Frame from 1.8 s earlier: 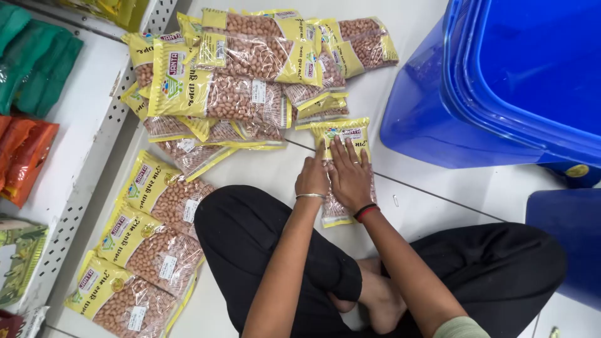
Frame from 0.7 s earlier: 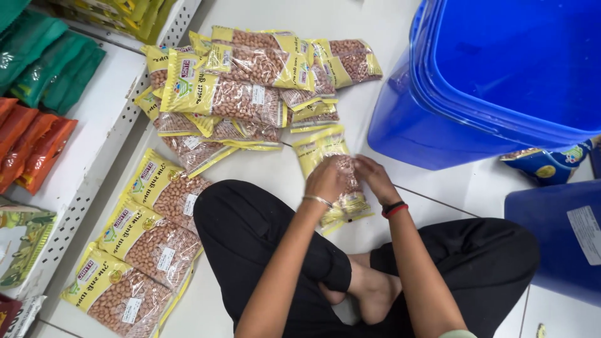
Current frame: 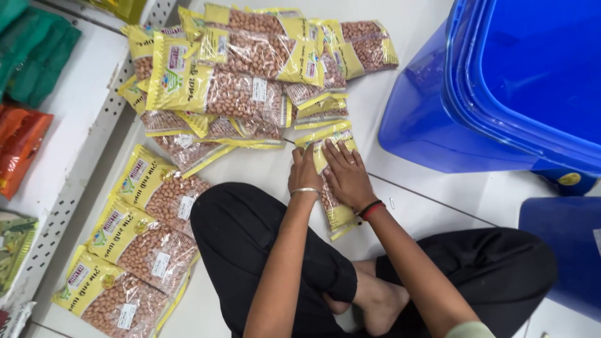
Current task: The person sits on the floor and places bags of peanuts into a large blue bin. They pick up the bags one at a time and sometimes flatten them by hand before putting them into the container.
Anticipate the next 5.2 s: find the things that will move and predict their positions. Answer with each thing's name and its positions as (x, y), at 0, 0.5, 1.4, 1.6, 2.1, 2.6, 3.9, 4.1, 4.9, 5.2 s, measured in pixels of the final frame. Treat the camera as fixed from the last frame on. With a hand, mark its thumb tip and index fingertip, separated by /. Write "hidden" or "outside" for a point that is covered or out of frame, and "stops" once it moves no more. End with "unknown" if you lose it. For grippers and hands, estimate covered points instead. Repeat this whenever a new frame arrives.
yellow peanut bag: (334, 178) (339, 176) (335, 175) (338, 185) (400, 235) outside (426, 163) (429, 157) hidden hidden
large blue bin: (507, 84) (507, 84) (507, 84) (507, 84) (507, 84) (520, 59) (520, 162) (519, 158) (529, 152) (533, 148)
left hand: (317, 174)/(311, 143) (320, 172)/(310, 142) (337, 188)/(308, 176) (349, 190)/(324, 175) (424, 273)/(416, 257) (505, 94)/(491, 19) (499, 45)/outside (487, 45)/outside (477, 34)/outside (479, 33)/outside
right hand: (326, 171)/(325, 147) (325, 171)/(323, 150) (339, 175)/(341, 149) (349, 181)/(359, 162) (408, 215)/(399, 199) outside (388, 173)/(390, 155) (396, 160)/(399, 146) (394, 150)/(396, 149) (386, 136)/(384, 133)

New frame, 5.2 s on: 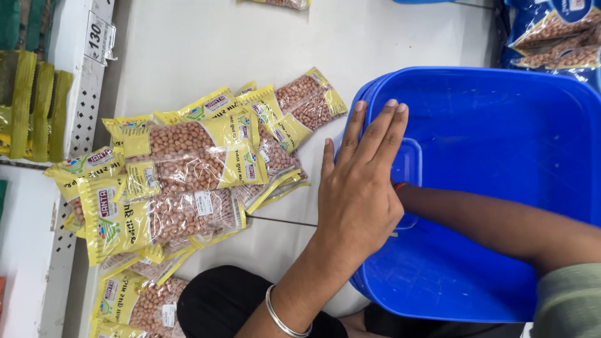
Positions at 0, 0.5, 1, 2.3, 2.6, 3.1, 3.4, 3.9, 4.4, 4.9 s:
yellow peanut bag: hidden (375, 203) hidden (390, 259) stops
yellow peanut bag: (161, 216) (161, 216) (175, 239) (317, 290) (305, 283) (298, 280) (301, 280) (299, 276) (303, 268) (296, 305)
large blue bin: (479, 192) (462, 187) (448, 177) stops
left hand: (375, 173)/(402, 107) (356, 214)/(365, 180) (199, 232)/(210, 231) (325, 312)/(320, 272) (280, 269)/(276, 257) (280, 263)/(274, 246) (281, 264)/(273, 248) (279, 258)/(271, 249) (296, 256)/(287, 254) (317, 287)/(293, 276)
right hand: (343, 177)/(342, 170) (360, 203)/(357, 199) outside (337, 275)/(334, 253) (301, 271)/(301, 244) (291, 266)/(290, 239) (289, 273)/(283, 246) (294, 276)/(289, 250) (301, 276)/(291, 252) (356, 288)/(355, 265)

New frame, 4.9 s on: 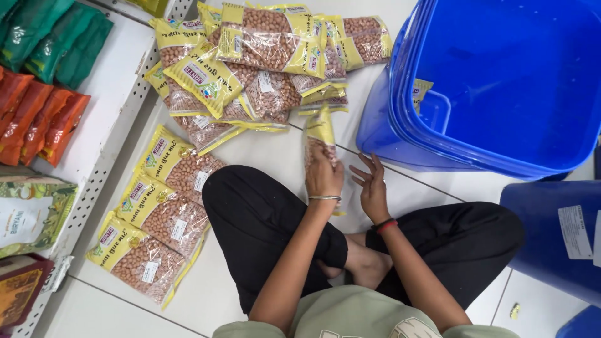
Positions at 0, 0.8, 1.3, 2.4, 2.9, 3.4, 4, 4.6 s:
yellow peanut bag: (322, 155) (323, 164) (321, 157) (322, 159) (317, 157) (314, 157) (337, 161) outside
left hand: (338, 161)/(320, 148) (297, 151)/(297, 148) (324, 150)/(321, 131) (331, 160)/(306, 143) (322, 151)/(310, 132) (319, 152)/(298, 138) (334, 170)/(323, 156) (445, 43)/(451, 36)
right hand: (370, 177)/(374, 154) (312, 156)/(316, 133) (325, 149)/(327, 132) (348, 149)/(333, 145) (322, 150)/(323, 130) (324, 148)/(335, 127) (342, 171)/(366, 136) outside

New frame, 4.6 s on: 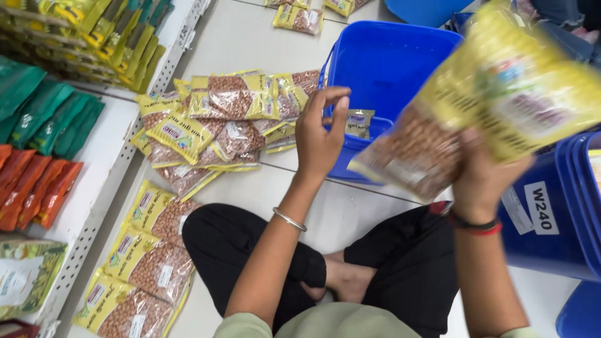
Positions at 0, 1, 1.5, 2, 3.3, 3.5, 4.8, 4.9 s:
yellow peanut bag: (474, 108) (384, 154) (393, 166) (394, 176) (390, 154) (390, 147) (392, 139) (393, 136)
large blue bin: (394, 94) (409, 107) (412, 106) (411, 104) (415, 106) (417, 104) (412, 105) (410, 100)
left hand: (342, 98)/(347, 93) (344, 81)/(348, 55) (347, 77)/(347, 58) (344, 74)/(347, 53) (350, 81)/(355, 56) (348, 81)/(356, 56) (352, 77)/(354, 54) (351, 72)/(356, 50)
right hand: (469, 126)/(496, 102) (406, 131)/(409, 131) (369, 176)/(360, 146) (376, 184)/(370, 158) (353, 152)/(351, 130) (354, 143)/(353, 118) (358, 147)/(358, 121) (359, 150)/(358, 124)

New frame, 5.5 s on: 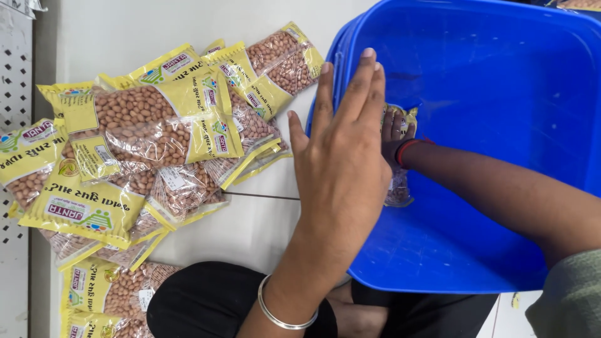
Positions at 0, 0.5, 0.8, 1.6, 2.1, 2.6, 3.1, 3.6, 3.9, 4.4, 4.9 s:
yellow peanut bag: (398, 158) (382, 169) (374, 217) stops
yellow peanut bag: (153, 125) (153, 125) (153, 125) (173, 123) (241, 194) (292, 228) (292, 232) (291, 240) (293, 239) (287, 241) (288, 243)
large blue bin: (470, 146) (470, 173) (404, 200) stops
left hand: (361, 134)/(376, 66) (348, 160)/(379, 101) (285, 212)/(284, 183) (165, 168)/(155, 144) (221, 245)/(223, 232) (296, 243)/(268, 226) (243, 224)/(244, 201) (236, 233)/(232, 217) (275, 241)/(267, 219) stops
right hand: (365, 179)/(355, 131) (404, 173)/(374, 130) (377, 224)/(369, 179) (217, 218)/(231, 175) (271, 252)/(284, 207) (315, 257)/(323, 243) (267, 279)/(264, 257) (270, 270)/(261, 244) (289, 258)/(277, 233) stops

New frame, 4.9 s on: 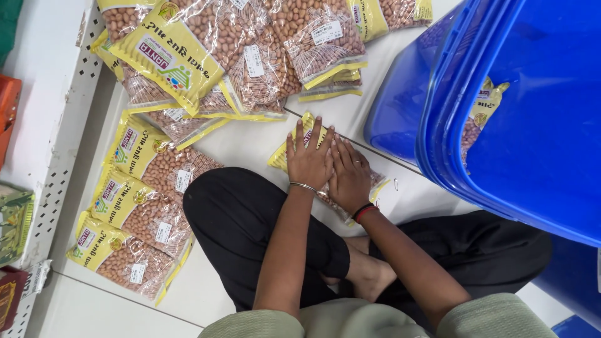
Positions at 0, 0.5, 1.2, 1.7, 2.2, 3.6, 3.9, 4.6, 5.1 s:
yellow peanut bag: (329, 169) (330, 171) (337, 156) (322, 154) (322, 165) (333, 162) (367, 178) outside (519, 90)
large blue bin: (507, 113) (507, 113) (507, 113) (507, 113) (507, 113) (507, 113) (507, 113) (507, 113) outside
left hand: (329, 152)/(332, 126) (319, 155)/(331, 127) (287, 161)/(290, 137) (324, 139)/(322, 117) (302, 159)/(313, 121) (313, 140)/(279, 134) (333, 161)/(321, 159) outside (541, 30)/outside
right hand: (334, 171)/(334, 143) (333, 192)/(359, 149) (356, 203)/(365, 193) (329, 156)/(331, 130) (330, 172)/(355, 141) (353, 165)/(391, 163) (391, 193)/(394, 183) unknown

